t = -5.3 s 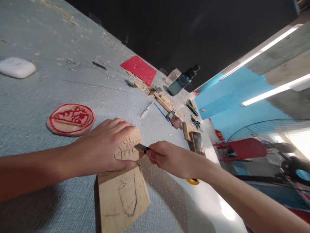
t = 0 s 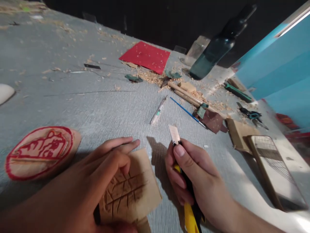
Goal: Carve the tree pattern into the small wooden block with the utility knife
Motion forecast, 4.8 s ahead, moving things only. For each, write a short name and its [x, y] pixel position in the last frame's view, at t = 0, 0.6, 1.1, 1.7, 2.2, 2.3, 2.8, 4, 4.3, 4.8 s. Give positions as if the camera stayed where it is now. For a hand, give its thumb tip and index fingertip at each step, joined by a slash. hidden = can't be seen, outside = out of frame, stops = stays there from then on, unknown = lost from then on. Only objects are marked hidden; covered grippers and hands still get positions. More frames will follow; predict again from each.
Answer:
yellow and black utility knife: [186, 178] [184, 182] [159, 169] [172, 168] [128, 186] [135, 188] [124, 184] [120, 181] stops
small wooden block with tree pattern: [130, 189] [128, 187] [124, 186] [113, 194] [94, 227] [94, 227] hidden hidden hidden hidden
left hand: [126, 212]/[132, 166] [128, 206]/[134, 162] [136, 206]/[131, 151] outside/[132, 138] outside/[134, 138] outside/[133, 138] outside/[134, 140] outside/[134, 142] outside/[134, 142] outside/[134, 142]
right hand: [170, 142]/[169, 166] [168, 145]/[167, 170] [166, 175]/[170, 190] [169, 177]/[175, 193] [101, 200]/[91, 198] [105, 205]/[90, 200] [96, 207]/[89, 198] [91, 213]/[89, 200] [93, 208]/[89, 200] [98, 207]/[87, 198]

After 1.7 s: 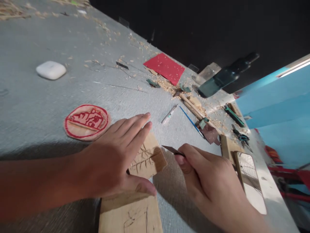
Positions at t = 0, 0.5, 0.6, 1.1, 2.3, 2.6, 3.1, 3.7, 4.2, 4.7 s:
yellow and black utility knife: [180, 154] [156, 155] [158, 158] [151, 154] [149, 151] stops
small wooden block with tree pattern: [144, 158] [133, 173] [133, 173] hidden hidden hidden hidden hidden hidden hidden
left hand: [156, 194]/[154, 128] [150, 211]/[153, 129] [150, 211]/[152, 129] [147, 209]/[154, 130] [149, 198]/[153, 132] [149, 202]/[154, 131] [151, 207]/[154, 131] [149, 205]/[154, 135] stops
right hand: [177, 159]/[180, 170] [135, 160]/[130, 157] [135, 165]/[127, 159] [130, 164]/[126, 158] [128, 166]/[128, 158] [129, 164]/[128, 158] [132, 165]/[127, 157] [131, 161]/[130, 156] [132, 160]/[132, 158] [132, 162]/[133, 161]

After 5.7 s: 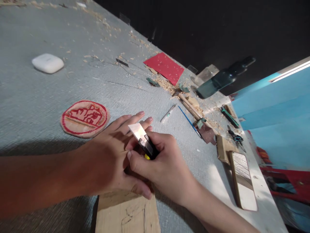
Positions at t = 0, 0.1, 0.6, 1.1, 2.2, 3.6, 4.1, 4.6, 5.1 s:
yellow and black utility knife: [148, 147] [148, 147] [150, 147] [148, 148] [146, 149] [149, 147] [167, 147] [166, 153] [167, 162]
small wooden block with tree pattern: hidden hidden hidden hidden hidden hidden [142, 162] [144, 155] [145, 157]
left hand: [149, 202]/[154, 137] [149, 201]/[153, 138] [148, 200]/[152, 141] [149, 197]/[151, 138] [146, 194]/[153, 133] [150, 193]/[152, 139] [150, 195]/[154, 135] [148, 181]/[153, 130] [147, 179]/[157, 132]
right hand: [130, 158]/[130, 155] [129, 159]/[130, 155] [130, 161]/[128, 151] [129, 163]/[125, 152] [131, 161]/[128, 157] [127, 157]/[130, 153] [145, 148]/[145, 153] [170, 156]/[171, 167] [175, 169]/[177, 183]

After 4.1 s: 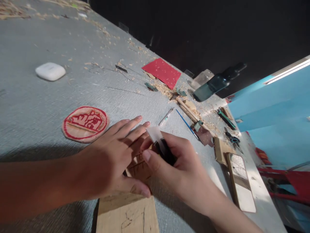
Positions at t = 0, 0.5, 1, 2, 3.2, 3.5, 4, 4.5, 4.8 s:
yellow and black utility knife: [164, 150] [164, 156] [165, 165] [164, 163] [160, 158] [159, 159] [158, 158] [160, 158] [160, 161]
small wooden block with tree pattern: [140, 165] [142, 159] stops
left hand: [149, 197]/[152, 138] [147, 184]/[151, 133] [146, 182]/[155, 136] [144, 176]/[153, 142] [146, 176]/[154, 139] [146, 184]/[158, 137] [141, 177]/[155, 132] [140, 179]/[152, 133] [144, 180]/[152, 134]
right hand: [143, 152]/[144, 157] [168, 159]/[169, 170] [172, 172]/[175, 185] [169, 166]/[172, 179] [165, 165]/[163, 175] [166, 168]/[165, 178] [161, 161]/[167, 174] [160, 160]/[170, 172] [167, 177]/[165, 183]

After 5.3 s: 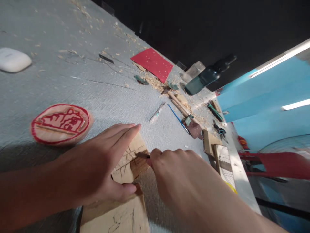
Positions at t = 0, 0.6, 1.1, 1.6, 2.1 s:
yellow and black utility knife: [148, 157] [144, 159] [145, 158] [143, 161] [141, 151]
left hand: [130, 178]/[142, 130] [133, 178]/[138, 126] [135, 181]/[140, 127] [134, 181]/[141, 128] [134, 187]/[141, 128]
right hand: [157, 176]/[157, 180] [151, 173]/[153, 176] [154, 173]/[152, 175] [147, 175]/[149, 178] [156, 159]/[155, 161]

